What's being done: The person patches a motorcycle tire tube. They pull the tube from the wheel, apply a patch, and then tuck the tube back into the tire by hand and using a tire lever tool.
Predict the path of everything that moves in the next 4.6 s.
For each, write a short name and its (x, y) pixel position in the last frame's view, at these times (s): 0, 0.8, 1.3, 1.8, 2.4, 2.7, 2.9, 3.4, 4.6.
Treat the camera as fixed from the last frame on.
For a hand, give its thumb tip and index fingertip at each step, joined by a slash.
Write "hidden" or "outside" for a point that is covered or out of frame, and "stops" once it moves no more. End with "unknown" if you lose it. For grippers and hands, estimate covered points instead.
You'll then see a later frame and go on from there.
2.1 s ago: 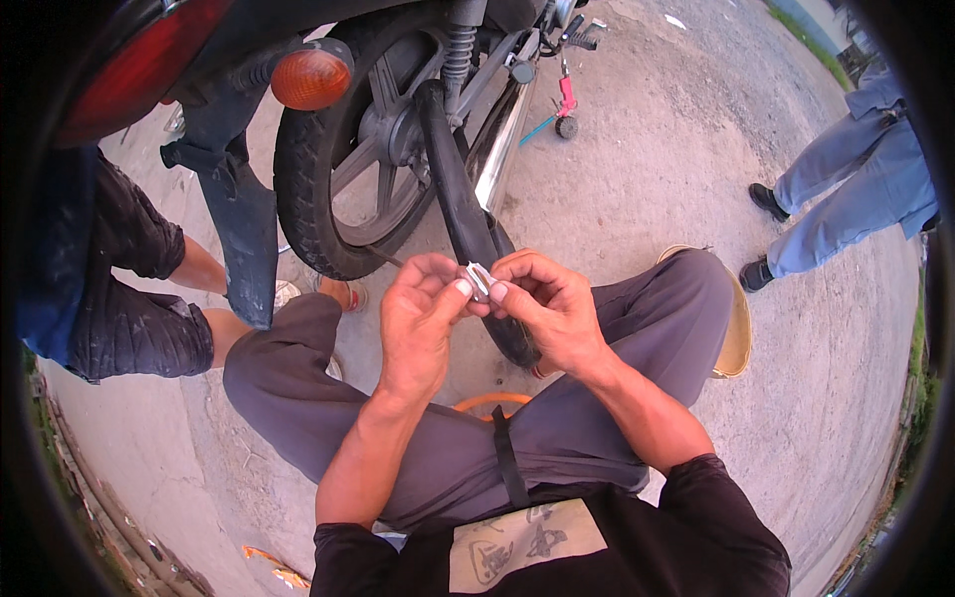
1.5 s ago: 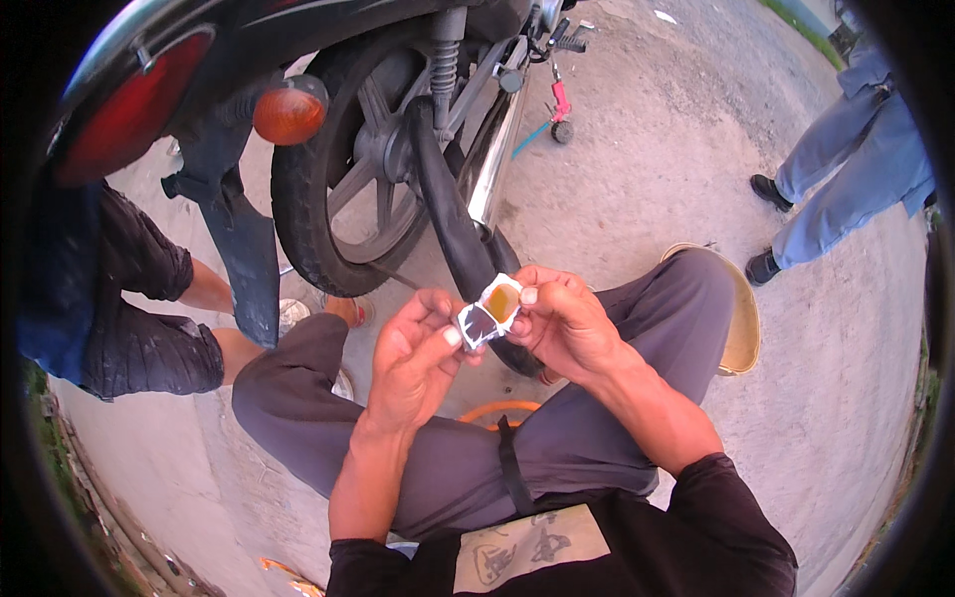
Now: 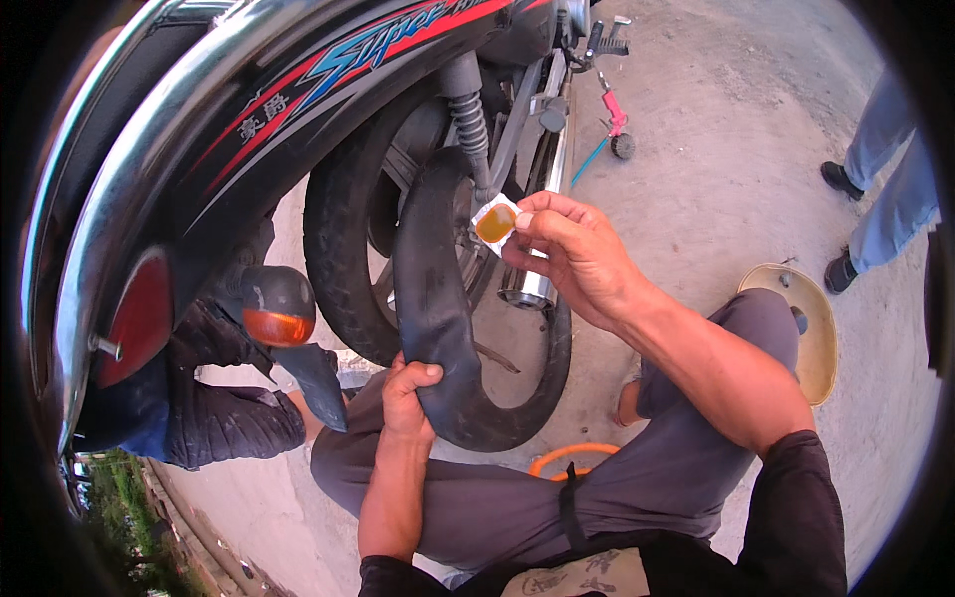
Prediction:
black rubber inner tube: (440, 336) (444, 353) (436, 363) (442, 362) (444, 362) (444, 355) (444, 350) (446, 349) (419, 394)
small tire patch: (495, 222) (502, 212) (487, 329) (485, 327) (480, 335) (473, 347) (467, 354) (470, 363) (383, 370)
left hand: (432, 376)/(442, 324) (451, 397)/(464, 326) (457, 405)/(459, 322) (465, 408)/(460, 318) (465, 406)/(457, 317) (464, 406)/(456, 320) (465, 405)/(456, 321) (468, 404)/(458, 319) (382, 358)/(390, 350)
right hand: (522, 217)/(515, 217) (528, 209)/(519, 213) (510, 326)/(506, 321) (506, 330)/(507, 324) (506, 341)/(508, 330) (504, 356)/(506, 346) (502, 364)/(501, 359) (495, 353)/(495, 304) (449, 434)/(441, 396)

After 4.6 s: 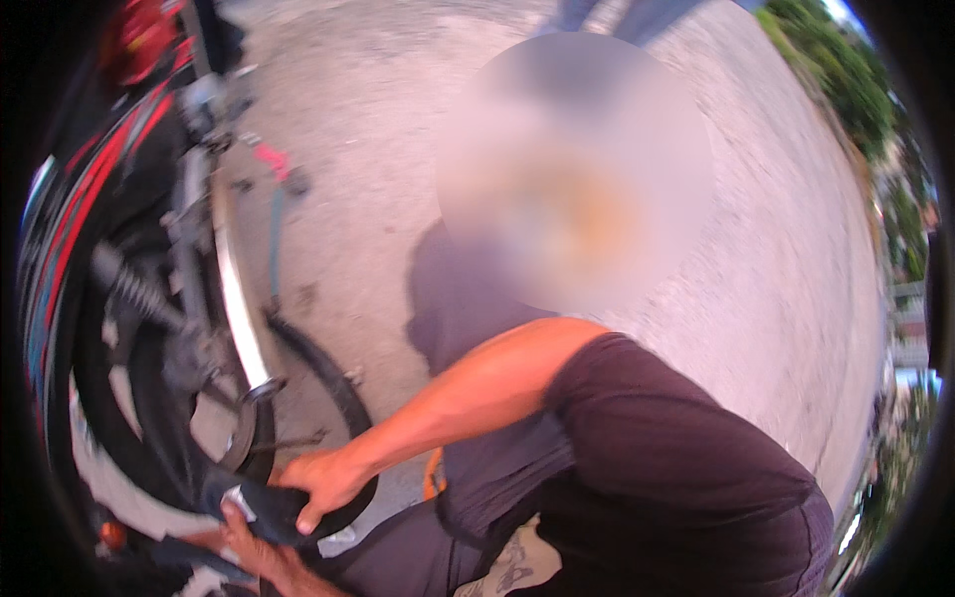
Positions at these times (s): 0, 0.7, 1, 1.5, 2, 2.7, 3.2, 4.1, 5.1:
black rubber inner tube: (261, 507) (219, 373) (279, 400) (243, 349) (244, 350) (281, 340) (273, 351) (259, 298) (243, 358)
small tire patch: (237, 503) (181, 380) (309, 390) (275, 339) (269, 345) (253, 342) (242, 354) hidden (270, 347)
dark cylindrical tapping tool: hidden (573, 200) (573, 200) (573, 200) (573, 200) (573, 200) (560, 196) (592, 181) (204, 366)
left hand: (230, 495)/(237, 483) (178, 375)/(178, 360) (304, 389)/(291, 385) (265, 336)/(256, 337) (279, 388)/(254, 385) (290, 376)/(255, 344) (272, 387)/(247, 358) (238, 315)/(230, 302) (312, 341)/(246, 357)
right hand: (311, 521)/(290, 495) (274, 374)/(265, 339) (352, 354)/(349, 330) (282, 329)/(293, 287) (268, 344)/(294, 290) (291, 227)/(286, 167) (560, 218)/(562, 203) (582, 180)/(593, 168) (246, 346)/(212, 291)

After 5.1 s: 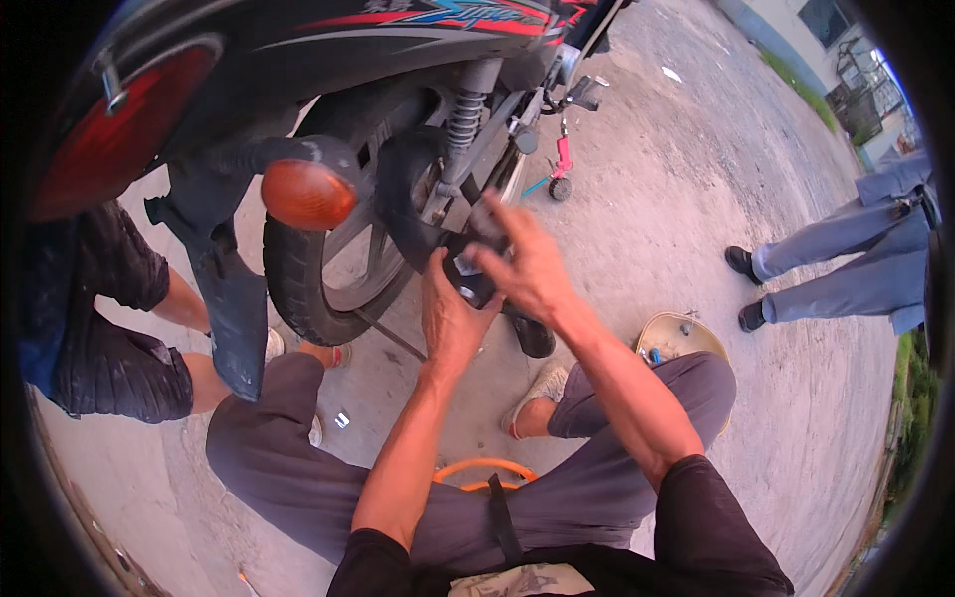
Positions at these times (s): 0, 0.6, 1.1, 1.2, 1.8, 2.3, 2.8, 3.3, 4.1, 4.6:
black rubber inner tube: (433, 246) (439, 252) (439, 255) (441, 254) (450, 263) (454, 255) stops
small tire patch: (464, 264) (467, 269) (467, 267) (467, 267) (468, 266) (469, 261) (470, 263) (482, 258) (479, 265) hidden
dark cylindrical tapping tool: (486, 224) (473, 231) (464, 237) (472, 231) (485, 243) (496, 259) (481, 241) (462, 217) (457, 234) (463, 247)
right hand: (480, 247)/(503, 186) (470, 248)/(484, 193) (467, 255)/(468, 198) (476, 255)/(479, 201) (486, 248)/(503, 200) (490, 270)/(507, 226) (478, 250)/(491, 203) (474, 230)/(478, 181) (472, 253)/(469, 203) (472, 258)/(471, 208)

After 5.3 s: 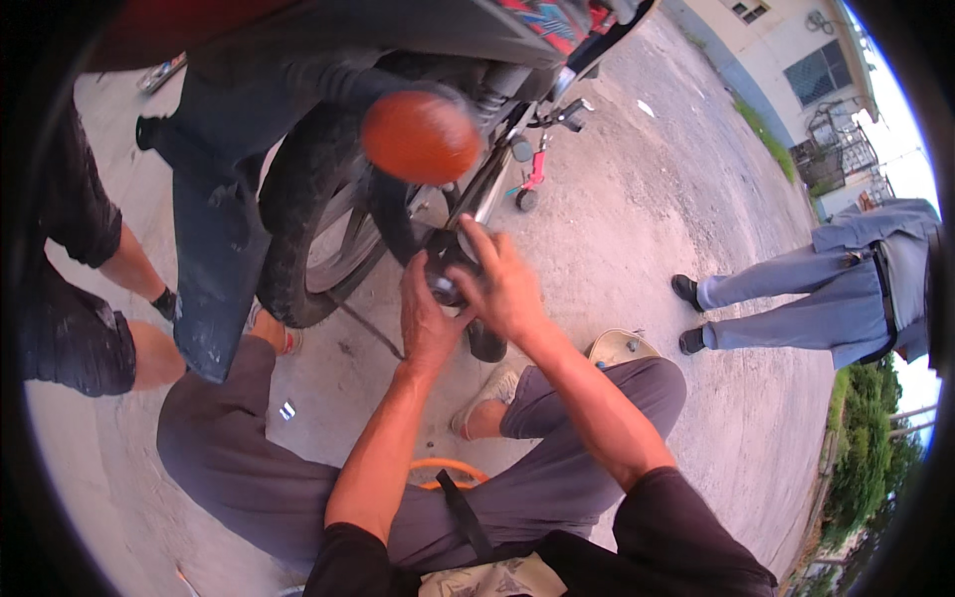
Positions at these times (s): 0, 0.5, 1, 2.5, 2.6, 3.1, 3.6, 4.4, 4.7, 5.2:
black rubber inner tube: (436, 251) (459, 260) (463, 280) (415, 320) (413, 321) (396, 345) (348, 319) (353, 286) (352, 308) (361, 292)
small tire patch: hidden (451, 251) (443, 245) (435, 372) (432, 375) (399, 403) (342, 277) (347, 212) (371, 201) (386, 177)
dark cylindrical tapping tool: (469, 257) (511, 221) (649, 374) hidden hidden hidden hidden hidden hidden hidden
left hand: (477, 304)/(423, 254) (468, 308)/(425, 249) (452, 291)/(456, 247) (429, 358)/(430, 353) (425, 361)/(429, 357) (394, 338)/(404, 326) (341, 194)/(384, 201) (352, 241)/(362, 224) (367, 233)/(372, 190) (400, 339)/(392, 311)
right hand: (457, 272)/(470, 225) (512, 228)/(530, 187) (656, 373)/(667, 370) (426, 379)/(421, 387) (428, 382)/(422, 390) (428, 453)/(413, 412) (395, 450)/(402, 429) (402, 408)/(398, 395) (419, 461)/(409, 441) (412, 426)/(392, 427)

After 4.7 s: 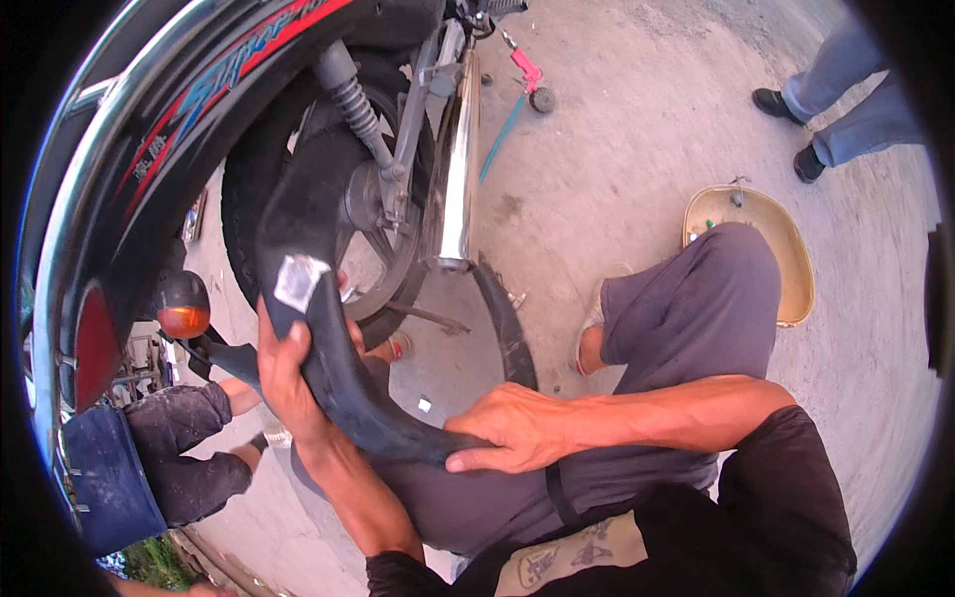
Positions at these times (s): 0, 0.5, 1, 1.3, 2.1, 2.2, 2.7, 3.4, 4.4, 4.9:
black rubber inner tube: (336, 366) (350, 340) (298, 362) (270, 381) (280, 383) (270, 390) (344, 406) (404, 318) (427, 334) (440, 309)
small tire patch: (300, 281) (308, 244) (278, 269) (246, 305) (264, 334) (253, 341) (311, 195) hidden (397, 303) (386, 228)
left hand: (306, 312)/(303, 265) (369, 379)/(394, 332) (290, 440)/(331, 369) (277, 434)/(306, 380) (316, 458)/(327, 425) (307, 455)/(315, 425) (283, 337)/(328, 287) (282, 187)/(331, 183) (377, 300)/(366, 275) (378, 217)/(396, 211)
right hand: (459, 457)/(462, 433) (449, 425)/(457, 419) (504, 280)/(519, 257) (457, 233)/(460, 223) (446, 205)/(437, 212) (437, 197)/(426, 208) (494, 231)/(505, 228) (543, 309)/(556, 311) (537, 363)/(520, 337) (536, 367)/(542, 365)

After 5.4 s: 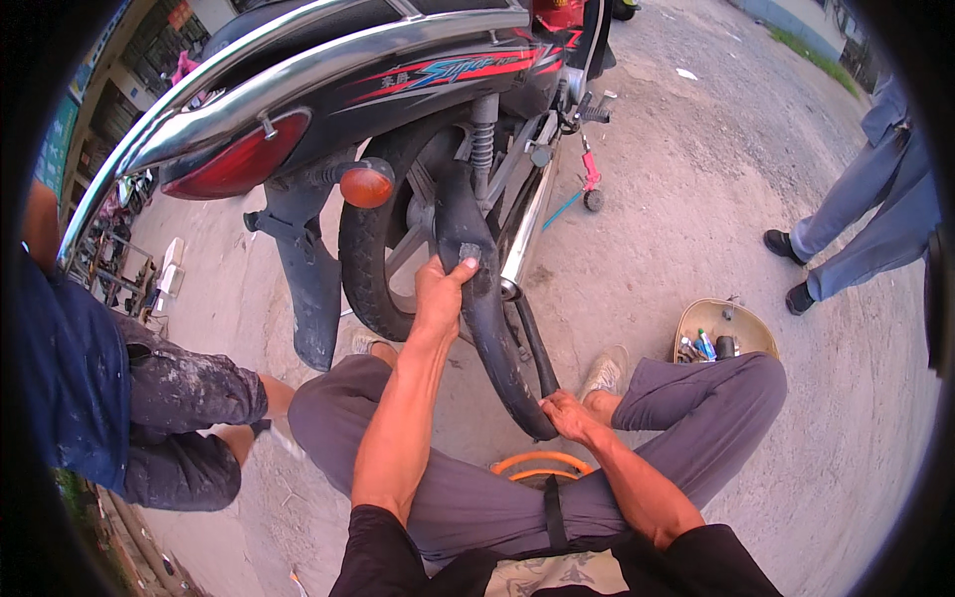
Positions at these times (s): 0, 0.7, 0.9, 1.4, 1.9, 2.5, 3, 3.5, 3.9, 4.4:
black rubber inner tube: (485, 313) (480, 324) (494, 333) (457, 376) (562, 357) (489, 296) (574, 234) (544, 226) stops
small tire patch: (470, 254) (456, 250) (459, 235) (398, 216) (410, 192) (423, 168) (523, 183) (530, 198) stops
metal tire lever: (464, 339) (464, 339) (464, 339) (464, 339) (464, 339) (464, 339) (464, 339) (464, 339) (433, 336) (397, 343)
left hand: (477, 259)/(476, 253) (435, 234)/(467, 232) (480, 280)/(499, 275) (417, 245)/(448, 243) (538, 414)/(553, 339) (543, 417)/(545, 398) (415, 336)/(373, 320) (390, 315)/(348, 301) (394, 318)/(354, 294) (379, 325)/(353, 301)
right hand: (542, 402)/(543, 410) (551, 400)/(551, 405) (548, 397)/(548, 410) (549, 424)/(538, 421) (593, 340)/(560, 343) (537, 331)/(539, 318) (609, 305)/(617, 300) (500, 350)/(510, 345) (449, 335)/(434, 352) (393, 371)/(395, 389)

